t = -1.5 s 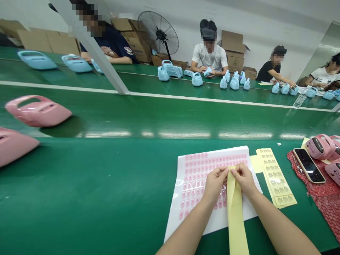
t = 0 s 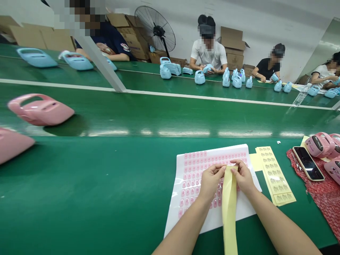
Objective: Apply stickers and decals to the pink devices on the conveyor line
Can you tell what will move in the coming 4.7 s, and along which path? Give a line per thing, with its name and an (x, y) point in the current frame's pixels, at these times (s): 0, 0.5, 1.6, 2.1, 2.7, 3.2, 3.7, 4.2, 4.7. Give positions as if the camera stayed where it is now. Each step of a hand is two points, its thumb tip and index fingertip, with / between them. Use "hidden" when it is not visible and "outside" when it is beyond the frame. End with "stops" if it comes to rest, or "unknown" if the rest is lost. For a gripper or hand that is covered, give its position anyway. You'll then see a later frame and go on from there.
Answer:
yellow decal backing strip: (229, 211) (229, 212) (239, 210) (240, 206) (238, 204) (241, 201) (239, 200) (236, 200) (234, 185)
left hand: (228, 166)/(226, 166) (227, 167)/(223, 161) (231, 171)/(230, 161) (234, 174)/(233, 163) (234, 172)/(231, 161) (237, 176)/(233, 161) (238, 178)/(234, 162) (227, 167)/(221, 154) (220, 160)/(211, 153)
right hand: (231, 169)/(231, 163) (231, 170)/(231, 164) (233, 168)/(233, 163) (234, 167)/(236, 162) (236, 163)/(237, 159) (237, 163)/(239, 160) (241, 160)/(244, 159) (231, 168)/(228, 165) (228, 172)/(229, 164)

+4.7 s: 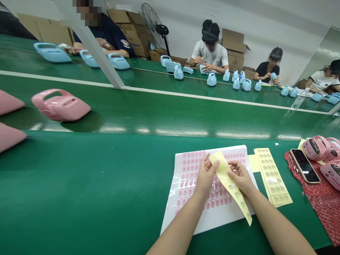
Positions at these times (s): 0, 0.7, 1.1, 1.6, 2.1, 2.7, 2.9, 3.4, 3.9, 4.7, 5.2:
yellow decal backing strip: (232, 186) (232, 194) (222, 205) (222, 205) (229, 208) (230, 209) (230, 208) (229, 209) (229, 209) (238, 209) (238, 209)
left hand: (219, 161)/(209, 153) (225, 165)/(216, 154) (220, 162)/(217, 156) (221, 163)/(218, 157) (227, 168)/(219, 167) (229, 169)/(220, 167) (229, 169)/(221, 167) (227, 167)/(221, 167) (228, 169)/(221, 167) (232, 175)/(223, 168) (230, 174)/(223, 168)
right hand: (226, 173)/(228, 165) (227, 169)/(230, 177) (241, 158)/(243, 169) (238, 162)/(241, 171) (237, 164)/(241, 174) (237, 163)/(242, 173) (237, 163)/(243, 174) (238, 163)/(243, 174) (238, 163)/(243, 173) (233, 167)/(235, 176) (233, 167)/(234, 176)

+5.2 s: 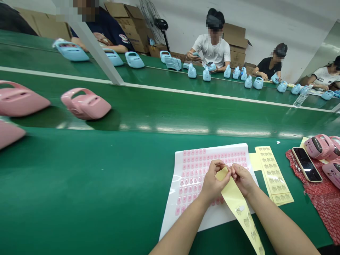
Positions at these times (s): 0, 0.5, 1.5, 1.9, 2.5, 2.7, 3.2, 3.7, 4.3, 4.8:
yellow decal backing strip: (239, 208) (240, 206) (238, 208) (240, 207) (240, 206) (241, 206) (241, 206) (240, 206) (238, 208) (217, 205)
left hand: (231, 172)/(224, 166) (229, 172)/(224, 164) (231, 173)/(225, 163) (231, 171)/(224, 162) (232, 171)/(225, 162) (231, 171)/(224, 162) (230, 171)/(223, 162) (230, 172)/(224, 162) (231, 172)/(224, 161) (224, 166)/(214, 148)
right hand: (234, 165)/(235, 174) (233, 165)/(234, 174) (232, 165)/(235, 175) (233, 165)/(236, 174) (233, 165)/(236, 174) (233, 164)/(236, 173) (233, 165)/(234, 173) (232, 165)/(234, 174) (232, 165)/(234, 173) (227, 177)/(222, 170)

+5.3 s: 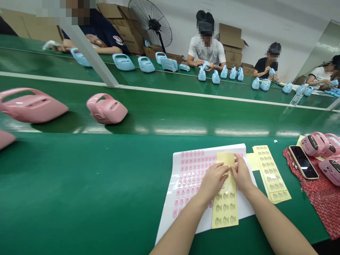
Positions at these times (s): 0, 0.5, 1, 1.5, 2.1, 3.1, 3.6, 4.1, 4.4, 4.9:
yellow decal backing strip: (226, 191) (232, 187) (233, 177) (231, 174) (230, 174) (229, 175) (228, 179) (227, 185) (226, 186) (218, 184)
small clear printed decal: hidden hidden hidden hidden hidden (232, 182) (236, 178) (235, 173) (233, 176) (219, 176)
left hand: (225, 172)/(230, 166) (230, 170)/(231, 159) (225, 163)/(228, 156) (221, 164)/(224, 157) (220, 166)/(223, 159) (220, 170)/(224, 163) (217, 171)/(219, 163) (215, 174)/(218, 168) (217, 175)/(219, 169) (155, 127)/(155, 123)
right hand: (232, 167)/(232, 156) (233, 162)/(229, 157) (233, 172)/(230, 167) (232, 172)/(230, 170) (233, 174)/(230, 175) (233, 180)/(233, 182) (235, 176)/(237, 180) (236, 172)/(236, 172) (234, 175)/(234, 177) (221, 176)/(221, 176)

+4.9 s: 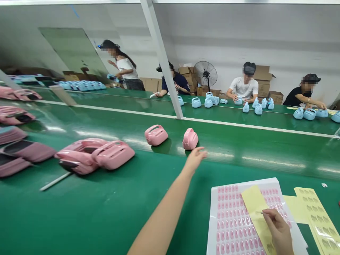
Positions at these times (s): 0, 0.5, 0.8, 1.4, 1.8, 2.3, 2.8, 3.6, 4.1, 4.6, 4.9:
pink device with handle: (190, 140) (196, 139) (223, 151) (267, 190) (244, 205) (242, 196) (245, 198) (244, 198) (244, 197) (233, 189) (240, 190)
small clear printed decal: (261, 212) (256, 214) (264, 197) (266, 189) (259, 191) (270, 190) (249, 198) (246, 199) (244, 200) (227, 188) (231, 190)
left hand: (208, 152)/(208, 148) (197, 135)/(198, 139) (229, 160)/(228, 165) (256, 203)/(257, 204) (241, 193)/(253, 192) (229, 182)/(236, 177) (237, 185)/(234, 176) (237, 185)/(234, 177) (231, 181)/(233, 176) (218, 178)/(228, 172) (230, 181)/(235, 175)
right hand: (264, 214)/(262, 214) (260, 214)/(257, 215) (267, 197)/(266, 197) (269, 190)/(268, 189) (262, 191)/(262, 193) (274, 190)/(276, 193) (249, 196)/(253, 198) (250, 197)/(251, 201) (272, 196)/(272, 199) (282, 224)/(282, 227) (264, 209)/(266, 190)

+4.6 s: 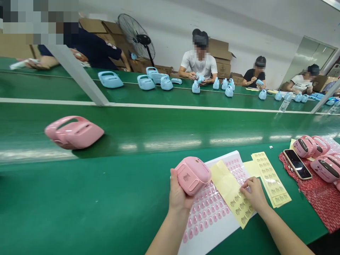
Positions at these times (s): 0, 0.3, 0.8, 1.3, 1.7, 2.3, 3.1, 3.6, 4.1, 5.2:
pink device with handle: (193, 176) (200, 174) (205, 178) (165, 175) (165, 173) (183, 173) (184, 174) (184, 174) (194, 171) (218, 179)
small clear printed decal: (187, 177) (191, 178) (198, 179) hidden hidden hidden hidden hidden hidden hidden
left hand: (174, 170)/(187, 161) (187, 169)/(195, 162) (194, 169)/(201, 165) (140, 178)/(164, 160) (139, 181)/(159, 163) (160, 180)/(181, 163) (164, 179)/(184, 164) (164, 179)/(185, 163) (186, 175)/(184, 159) (219, 197)/(215, 166)
right hand: (242, 188)/(242, 190) (225, 182)/(227, 167) (213, 193)/(214, 170) (206, 167)/(200, 163) (199, 171)/(196, 175) (191, 172)/(195, 172) (193, 170)/(197, 173) (195, 170)/(196, 171) (219, 156)/(223, 148) (223, 169)/(224, 164)

